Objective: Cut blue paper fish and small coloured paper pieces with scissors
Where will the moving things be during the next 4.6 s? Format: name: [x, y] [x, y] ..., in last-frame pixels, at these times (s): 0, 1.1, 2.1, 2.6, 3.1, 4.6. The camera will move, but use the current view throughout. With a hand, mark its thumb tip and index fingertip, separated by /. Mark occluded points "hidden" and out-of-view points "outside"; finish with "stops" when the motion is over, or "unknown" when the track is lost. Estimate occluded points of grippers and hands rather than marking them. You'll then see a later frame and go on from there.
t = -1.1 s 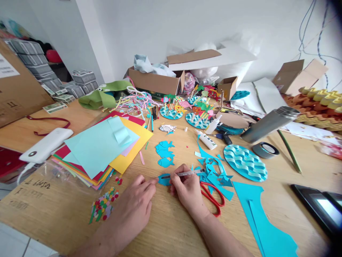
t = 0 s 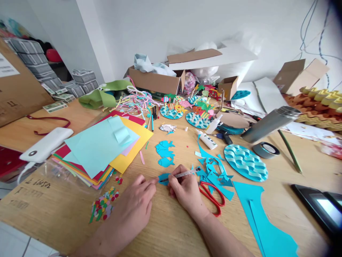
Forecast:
right hand: [168, 176]/[172, 179] [168, 170]/[172, 175] [167, 170]/[171, 176] [166, 170]/[171, 176] [167, 170]/[172, 176] [168, 172]/[173, 177]

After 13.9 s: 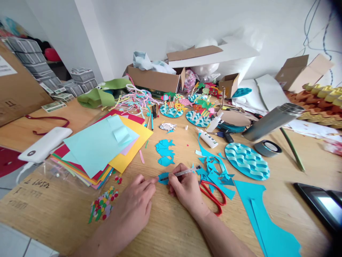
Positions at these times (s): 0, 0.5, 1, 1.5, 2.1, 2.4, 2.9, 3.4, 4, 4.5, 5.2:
clear pen with black tip: [179, 174] [180, 173] [180, 173] [179, 173] [179, 174] [179, 174] [178, 174] [178, 175] [187, 175] [182, 172] [179, 175]
left hand: [143, 196]/[154, 199] [143, 196]/[156, 196] [143, 196]/[156, 197] [143, 196]/[156, 196] [143, 196]/[156, 196] [143, 196]/[156, 197] [144, 196]/[156, 197] [143, 196]/[156, 197] [144, 196]/[156, 197] [142, 194]/[156, 188] [153, 203]/[164, 193]

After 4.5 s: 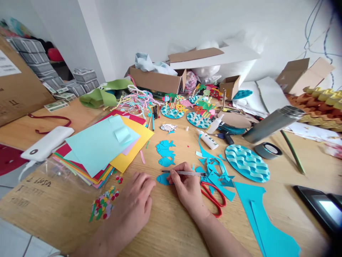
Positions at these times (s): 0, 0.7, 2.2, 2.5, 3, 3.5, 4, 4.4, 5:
left hand: [142, 194]/[157, 188] [154, 203]/[164, 193] [154, 202]/[165, 190] stops

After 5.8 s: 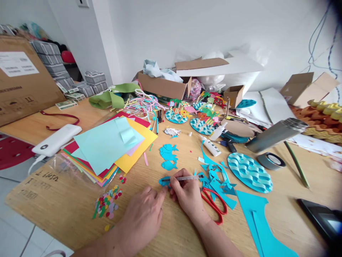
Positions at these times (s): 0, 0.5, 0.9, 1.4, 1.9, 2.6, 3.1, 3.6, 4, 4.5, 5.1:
clear pen with black tip: [180, 178] [180, 178] [180, 178] [203, 188] [205, 192] [195, 190] [193, 186] [191, 187] [184, 193] [183, 188] [177, 186]
left hand: [156, 205]/[167, 194] [156, 204]/[167, 193] [156, 204]/[167, 192] [156, 204]/[168, 191] [152, 191]/[163, 181] [145, 182]/[153, 169] [151, 177]/[157, 166] [149, 147]/[152, 135] [151, 153]/[152, 139] [151, 154]/[155, 140] [148, 155]/[157, 142]
right hand: [169, 175]/[173, 181] [169, 175]/[173, 181] [170, 176]/[175, 182] [192, 173]/[187, 170] [195, 178]/[192, 173] [189, 178]/[187, 175] [188, 177]/[184, 172] [179, 180]/[179, 177] [171, 190]/[172, 181] [173, 184]/[170, 174] [167, 185]/[166, 173]

